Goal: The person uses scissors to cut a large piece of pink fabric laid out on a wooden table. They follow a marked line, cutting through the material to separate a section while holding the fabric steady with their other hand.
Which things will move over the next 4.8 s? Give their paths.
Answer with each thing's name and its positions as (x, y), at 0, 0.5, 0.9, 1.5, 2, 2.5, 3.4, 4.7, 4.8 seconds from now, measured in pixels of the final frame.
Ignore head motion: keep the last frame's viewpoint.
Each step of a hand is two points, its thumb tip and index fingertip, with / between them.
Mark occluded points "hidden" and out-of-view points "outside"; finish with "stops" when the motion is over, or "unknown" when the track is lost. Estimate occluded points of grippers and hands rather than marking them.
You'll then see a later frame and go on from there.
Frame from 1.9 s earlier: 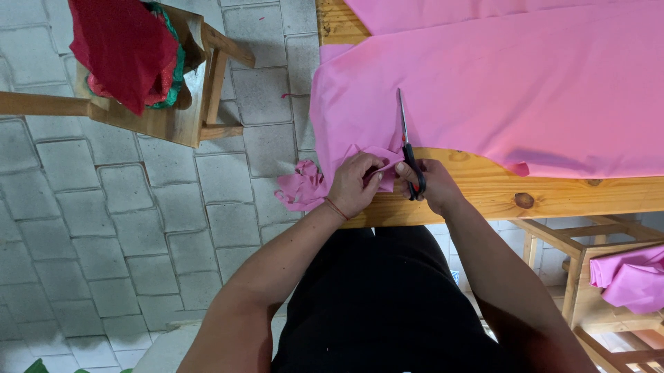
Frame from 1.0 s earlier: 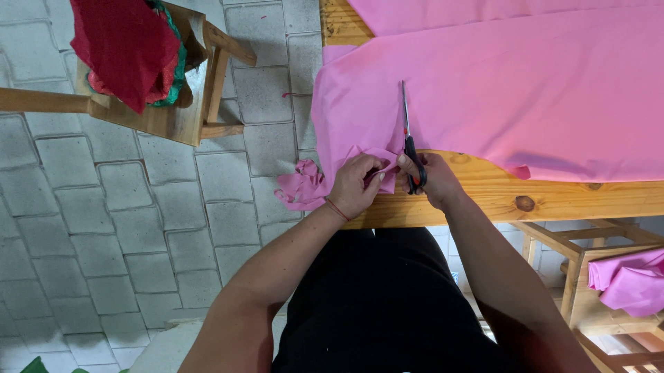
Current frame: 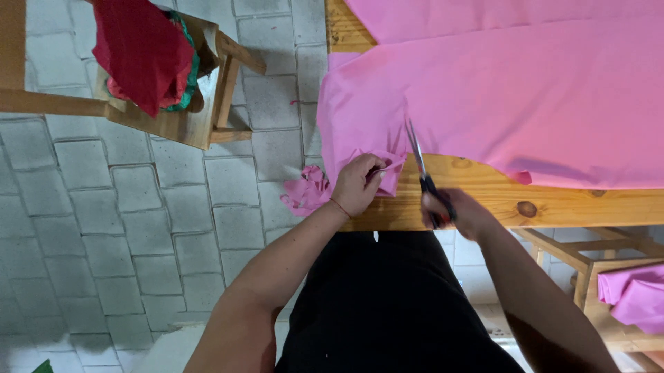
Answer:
black-handled scissors: (425, 180) (431, 209) (386, 198) (363, 178) (355, 138) (354, 112) (362, 107) (381, 104) (380, 105)
large pink fabric: (498, 93) (520, 79) (479, 67) (467, 35) outside outside outside stops
left hand: (385, 171)/(386, 168) (376, 120)/(386, 119) (376, 59)/(387, 64) outside (374, 96)/(404, 83) (377, 93)/(389, 89) (380, 81)/(392, 83) (385, 79)/(390, 85) (386, 77)/(392, 85)
right hand: (418, 198)/(423, 212) (416, 232)/(424, 231) (365, 212)/(370, 225) (340, 185)/(344, 202) (336, 137)/(324, 152) (338, 97)/(320, 113) (346, 93)/(330, 110) (364, 92)/(346, 111) (364, 92)/(346, 112)

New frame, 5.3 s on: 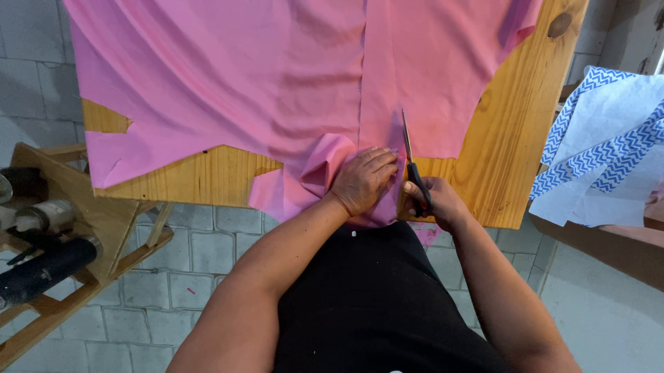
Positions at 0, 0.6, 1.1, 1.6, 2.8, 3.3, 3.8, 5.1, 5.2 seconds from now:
black-handled scissors: (412, 168) (413, 161) (412, 156) (411, 148) (410, 130) (408, 123) (405, 113) (404, 102) (405, 103)
large pink fabric: (303, 78) (304, 77) (304, 76) (307, 73) (308, 66) (310, 59) (310, 52) (309, 37) (311, 39)
left hand: (394, 172)/(399, 166) (397, 175)/(397, 168) (398, 173)/(397, 167) (394, 174)/(397, 167) (393, 174)/(397, 168) (394, 173)/(396, 169) (394, 173)/(396, 168) (355, 107)/(329, 68) (311, 100)/(263, 56)
right hand: (400, 184)/(411, 200) (402, 177)/(413, 193) (400, 172)/(413, 189) (400, 163)/(413, 180) (397, 144)/(407, 162) (396, 136)/(407, 155) (393, 127)/(406, 146) (390, 117)/(403, 135) (391, 116)/(402, 135)

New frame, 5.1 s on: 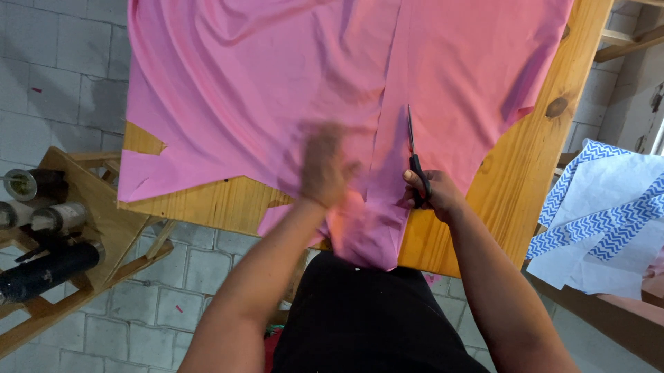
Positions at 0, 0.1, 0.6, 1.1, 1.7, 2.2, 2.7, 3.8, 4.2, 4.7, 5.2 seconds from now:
black-handled scissors: (414, 160) (415, 160) (414, 158) (426, 176) (553, 226) (519, 236) (511, 233) (510, 234) (511, 232) (514, 231) (517, 230)
large pink fabric: (337, 97) (338, 97) (338, 95) (338, 96) (330, 78) (346, 64) (352, 60) (357, 56) (369, 56) (358, 65) (348, 95)
left hand: (370, 159)/(351, 124) (331, 147)/(294, 106) (366, 172)/(357, 130) (389, 250)/(409, 194) (474, 168)/(488, 106) (525, 156)/(542, 89) (524, 163)/(547, 95) (562, 140)/(584, 69) (490, 154)/(518, 92) (476, 209)/(504, 148) (434, 265)/(472, 212)
right hand: (400, 171)/(411, 188) (401, 170)/(410, 188) (401, 170)/(409, 187) (416, 192)/(429, 209) (510, 219)/(539, 220) (492, 230)/(533, 221) (480, 232)/(523, 219) (483, 236)/(526, 219) (489, 234)/(525, 217) (485, 235)/(525, 216) (484, 226)/(522, 215)

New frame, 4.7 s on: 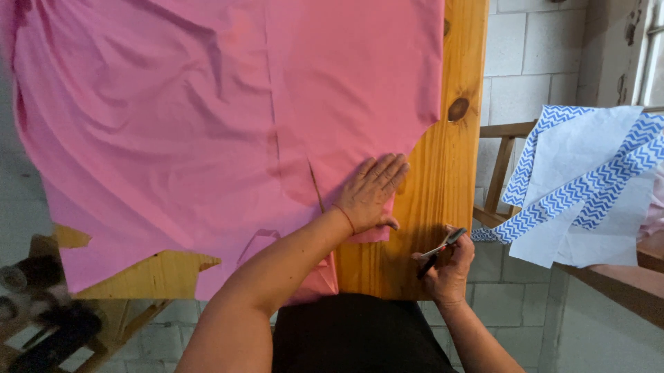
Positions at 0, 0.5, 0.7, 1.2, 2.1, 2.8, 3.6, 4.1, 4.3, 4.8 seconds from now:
black-handled scissors: (440, 250) (430, 256) (377, 231) (335, 223) (318, 197) (315, 193) (311, 176) (311, 171) (308, 165) (308, 162)
large pink fabric: (233, 124) (246, 146) (235, 152) (232, 154) (234, 146) (232, 141) (235, 136) (235, 133) stops
left hand: (396, 234)/(408, 168) (366, 298)/(389, 241) (337, 281)/(347, 219) (323, 288)/(340, 231) (325, 283)/(337, 253) (326, 281)/(338, 252) (332, 282)/(338, 253) stops
right hand: (412, 258)/(450, 231) (400, 255)/(434, 239) (356, 256)/(367, 242) (328, 239)/(341, 255) (305, 214)/(325, 229) (301, 211)/(321, 226) (296, 192)/(318, 209) (299, 187)/(318, 204) (293, 181)/(313, 198) (294, 174)/(312, 192)

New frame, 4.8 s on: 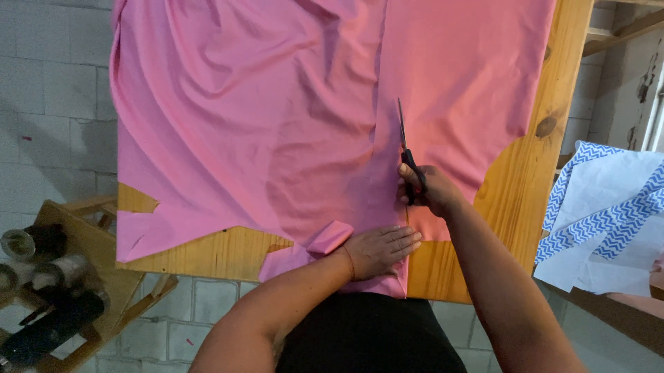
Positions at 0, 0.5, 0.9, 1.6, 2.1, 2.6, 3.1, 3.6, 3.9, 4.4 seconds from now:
black-handled scissors: (406, 153) (404, 153) (403, 154) (404, 148) (403, 142) (403, 139) (403, 135) (402, 129) (401, 122) (402, 115)
right hand: (392, 163)/(400, 184) (391, 166)/(399, 185) (393, 167)/(404, 186) (391, 160)/(401, 179) (390, 152)/(398, 172) (390, 148)/(398, 170) (392, 146)/(401, 166) (392, 140)/(400, 161) (387, 132)/(396, 154) (388, 126)/(395, 148)

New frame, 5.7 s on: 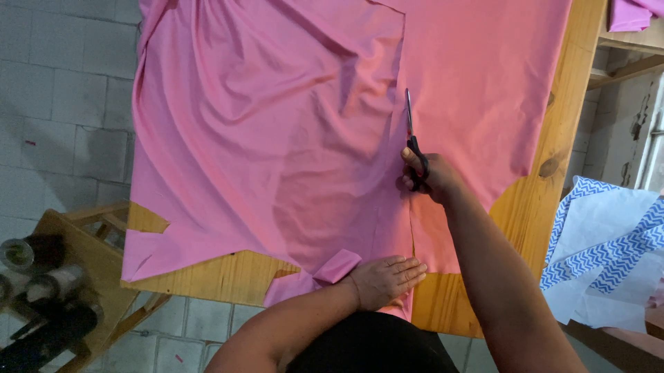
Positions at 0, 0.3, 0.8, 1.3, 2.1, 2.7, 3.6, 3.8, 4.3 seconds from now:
black-handled scissors: (412, 140) (412, 135) (411, 133) (411, 129) (411, 113) (412, 110) (411, 104) (411, 99) (411, 94)
right hand: (402, 150)/(409, 173) (405, 143)/(403, 165) (404, 142)/(406, 165) (402, 137)/(407, 160) (402, 120)/(404, 148) (405, 116)/(406, 143) (403, 111)/(408, 137) (403, 106)/(407, 133) (401, 101)/(403, 126)

